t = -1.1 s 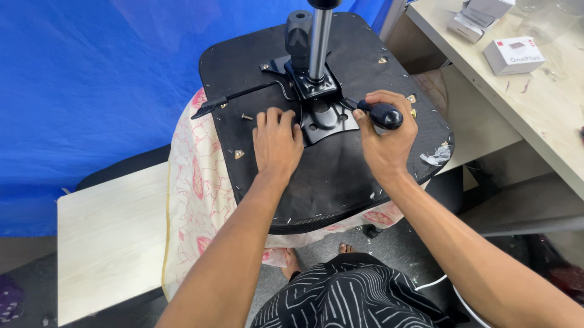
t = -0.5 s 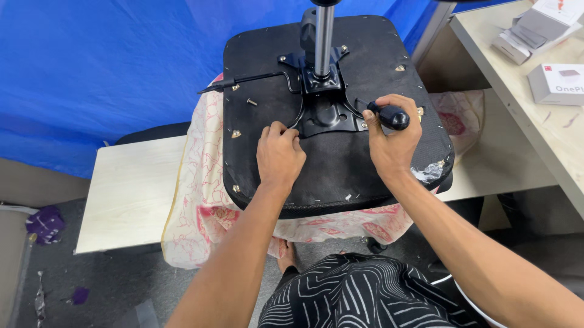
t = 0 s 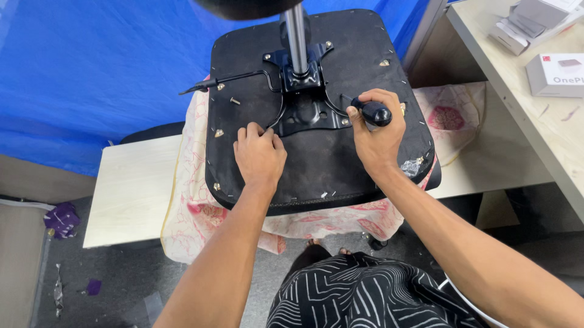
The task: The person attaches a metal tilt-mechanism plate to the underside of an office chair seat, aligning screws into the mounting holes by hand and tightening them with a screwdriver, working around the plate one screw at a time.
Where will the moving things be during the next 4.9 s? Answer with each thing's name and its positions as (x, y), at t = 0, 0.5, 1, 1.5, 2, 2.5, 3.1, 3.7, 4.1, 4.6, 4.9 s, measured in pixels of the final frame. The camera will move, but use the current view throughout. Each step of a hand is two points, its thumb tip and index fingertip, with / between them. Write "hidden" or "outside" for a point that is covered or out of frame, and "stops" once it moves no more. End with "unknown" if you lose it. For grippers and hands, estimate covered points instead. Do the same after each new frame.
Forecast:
black-handled screwdriver: (371, 111) (359, 98) (363, 67) (362, 4) outside outside outside outside outside stops
left hand: (275, 136)/(272, 134) (315, 148)/(316, 140) (329, 110)/(330, 95) (316, 52)/(307, 30) (307, 53)/(302, 40) (304, 48)/(303, 47) (302, 50)/(303, 49) (308, 49)/(302, 41) (304, 47)/(303, 46) (304, 49)/(303, 51) (305, 51)/(301, 48)
right hand: (348, 109)/(363, 100) (336, 100)/(352, 86) (341, 70)/(353, 57) (345, 11)/(351, 6) outside (310, 9)/outside (308, 12)/outside (317, 8)/outside (308, 14)/outside stops

